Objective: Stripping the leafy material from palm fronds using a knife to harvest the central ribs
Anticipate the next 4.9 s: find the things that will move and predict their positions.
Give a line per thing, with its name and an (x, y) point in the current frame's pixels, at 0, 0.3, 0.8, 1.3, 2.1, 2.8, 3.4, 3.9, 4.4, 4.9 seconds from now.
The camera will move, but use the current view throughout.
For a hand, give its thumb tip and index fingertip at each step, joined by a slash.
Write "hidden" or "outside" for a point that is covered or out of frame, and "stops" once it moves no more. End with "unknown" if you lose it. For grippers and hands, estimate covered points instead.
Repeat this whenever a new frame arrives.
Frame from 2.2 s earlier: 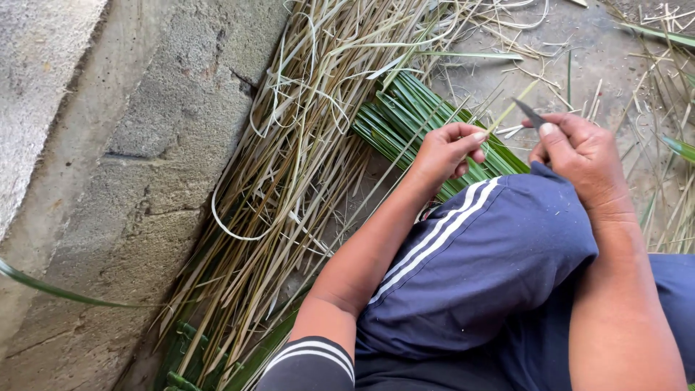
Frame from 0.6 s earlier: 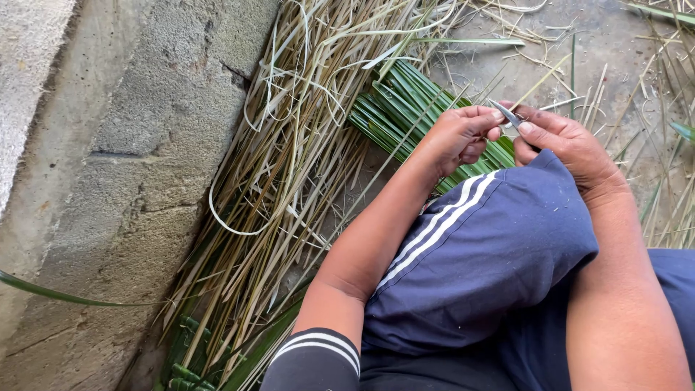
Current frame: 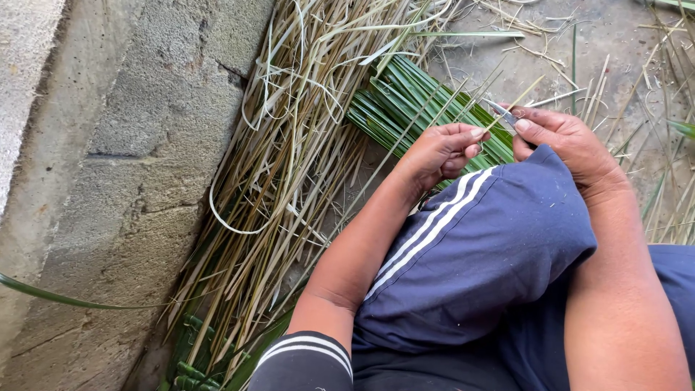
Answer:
small knife with wooden handle: (515, 122) (516, 119) (528, 111) (521, 118) (513, 122) (522, 116) (546, 110) (521, 116) (519, 122) (519, 115)
thin palm rib strip: (482, 133) (465, 151) (448, 139) (492, 118) (495, 114) (476, 143) (470, 119) (501, 120) (498, 114) (500, 113)
left hand: (476, 132)/(485, 137) (460, 151)/(468, 155) (443, 142)/(449, 142) (488, 119)/(495, 118) (493, 117)/(497, 115) (472, 145)/(478, 145) (465, 128)/(473, 117) (497, 123)/(505, 115) (495, 118)/(501, 110) (495, 115)/(502, 107)
right hand: (522, 127)/(503, 111) (524, 125)/(508, 111) (535, 121)/(520, 99) (527, 125)/(510, 100) (519, 129)/(498, 104) (527, 122)/(510, 109) (546, 119)/(533, 113) (527, 123)/(512, 109) (522, 128)/(512, 101) (522, 124)/(513, 96)

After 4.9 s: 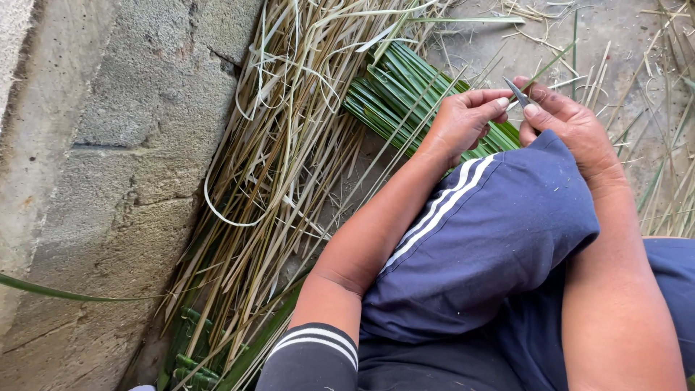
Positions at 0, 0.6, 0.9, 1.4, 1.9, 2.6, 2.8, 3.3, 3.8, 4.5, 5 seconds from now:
small knife with wooden handle: (526, 104) (523, 107) (529, 101) (535, 103) (525, 108) (534, 104) (534, 103) (597, 98) (534, 105) (548, 108) (562, 120)
thin palm rib strip: (505, 102) (497, 111) (476, 132) (460, 128) (497, 111) (474, 137) (472, 136) (443, 143) (506, 107) (492, 140) (504, 126)
left hand: (501, 104)/(508, 96) (491, 114)/(501, 106) (469, 137)/(480, 130) (457, 130)/(468, 124) (491, 116)/(501, 106) (470, 142)/(480, 134) (468, 141)/(479, 134) (442, 147)/(452, 139) (503, 112)/(506, 101) (491, 148)/(495, 132) (501, 129)/(505, 124)
right hand: (529, 113)/(519, 83) (529, 115)/(518, 90) (535, 110)/(526, 92) (535, 113)/(530, 85) (532, 117)/(517, 93) (541, 114)/(533, 97) (542, 113)/(536, 95) (601, 86)/(597, 62) (540, 119)/(532, 86) (556, 110)/(544, 107) (566, 128)/(559, 101)

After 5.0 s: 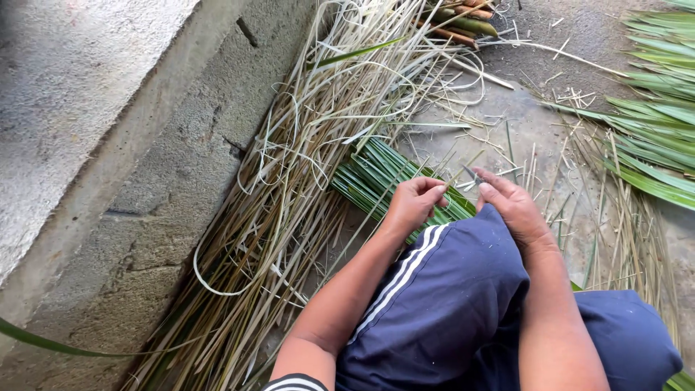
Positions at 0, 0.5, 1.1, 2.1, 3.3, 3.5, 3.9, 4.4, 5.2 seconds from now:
small knife with wooden handle: (480, 181) (472, 185) (469, 184) (470, 179) (478, 176) (467, 177) (466, 177) (517, 190) (468, 177)
thin palm rib strip: (443, 188) (457, 191) (444, 203) (459, 181) (435, 191) (443, 188) (439, 194) (430, 205) (434, 199)
left hand: (441, 190)/(444, 186) (456, 194)/(460, 189) (442, 209)/(445, 203) (457, 184)/(460, 178) (433, 198)/(438, 191) (444, 194)/(448, 189) (436, 201)/(442, 195) (427, 210)/(432, 205) (431, 204)/(436, 201)
right hand: (483, 186)/(476, 169) (481, 190)/(474, 181) (478, 187)/(476, 183) (475, 183)/(470, 172) (480, 184)/(473, 168) (471, 180)/(468, 169) (471, 180)/(470, 177) (511, 165)/(506, 160) (474, 185)/(469, 173)

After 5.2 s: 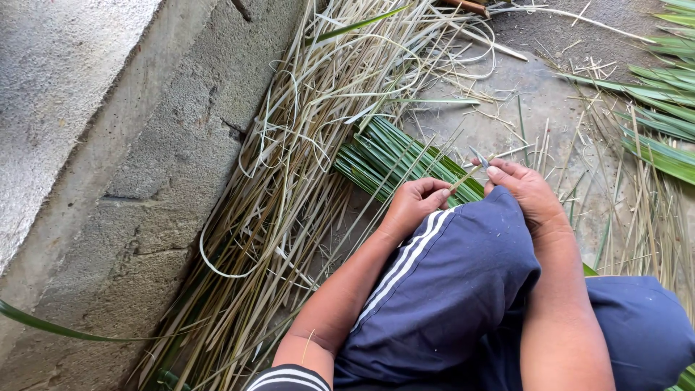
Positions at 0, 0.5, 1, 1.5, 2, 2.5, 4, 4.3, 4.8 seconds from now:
small knife with wooden handle: (486, 166) (523, 165) (478, 177) (495, 150) (534, 172) (530, 136) (597, 140) (604, 133) (523, 146)
thin palm rib strip: (448, 190) (445, 191) (471, 162) (494, 154) (463, 123) (487, 128) (483, 158) (481, 150) (492, 153)
left hand: (446, 195)/(451, 191) (442, 197)/(447, 193) (472, 162)/(481, 156) (510, 162)/(501, 157) (471, 121)/(471, 134) (487, 130)/(492, 126) (481, 156)/(488, 162) (483, 143)/(497, 148) (498, 142)/(499, 143)
right hand: (493, 175)/(487, 161) (523, 171)/(525, 156) (486, 182)/(489, 182) (503, 161)/(501, 164) (531, 179)/(528, 176) (522, 137)/(520, 119) (592, 109)/(575, 89) (603, 108)/(605, 80) (519, 150)/(510, 119)

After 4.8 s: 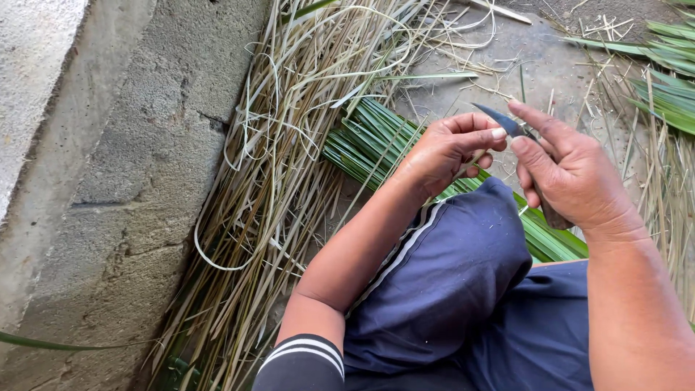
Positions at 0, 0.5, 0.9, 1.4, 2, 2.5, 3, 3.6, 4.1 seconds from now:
small knife with wooden handle: (523, 141) (523, 151) (513, 158) (645, 140) (514, 154) (512, 149) (521, 151) (512, 153) (543, 148)
thin palm rib strip: (489, 148) (491, 144) (480, 144) (454, 158) (490, 137) (492, 136) (489, 135) (491, 132) (464, 143)
left hand: (496, 136)/(497, 135) (488, 145)/(493, 141) (481, 158)/(484, 154) (451, 160)/(457, 158) (490, 138)/(493, 139) (493, 141)/(494, 137) (483, 141)/(490, 134) (488, 133)/(491, 132) (461, 148)/(465, 147)
right hand: (519, 146)/(509, 109) (513, 162)/(497, 124) (509, 171)/(493, 137) (650, 101)/(638, 122) (506, 156)/(500, 118) (506, 144)/(503, 116) (515, 145)/(511, 112) (505, 149)/(497, 120) (531, 147)/(531, 139)

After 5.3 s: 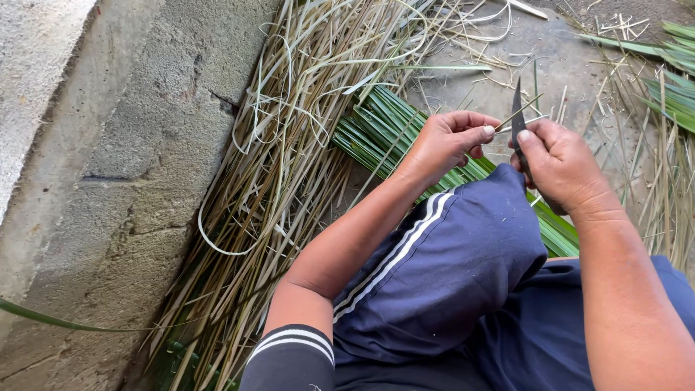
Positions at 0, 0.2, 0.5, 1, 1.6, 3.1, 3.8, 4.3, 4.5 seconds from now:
thin palm rib strip: (493, 129) (496, 130) (503, 131) (504, 140) (501, 148) (491, 150) (479, 126) (464, 122) (457, 126)
left hand: (489, 132)/(496, 127) (490, 135)/(500, 130) (497, 140)/(505, 133) (496, 147)/(505, 138) (492, 153)/(501, 146) (482, 153)/(490, 148) (473, 134)/(484, 120) (462, 130)/(473, 112) (456, 131)/(465, 114)
right hand: (527, 139)/(516, 145) (523, 136)/(517, 145) (514, 140)/(522, 144) (513, 148)/(512, 139) (510, 156)/(511, 152) (501, 159)/(493, 148) (483, 157)/(515, 149) (491, 139)/(475, 146) (478, 133)/(465, 132)

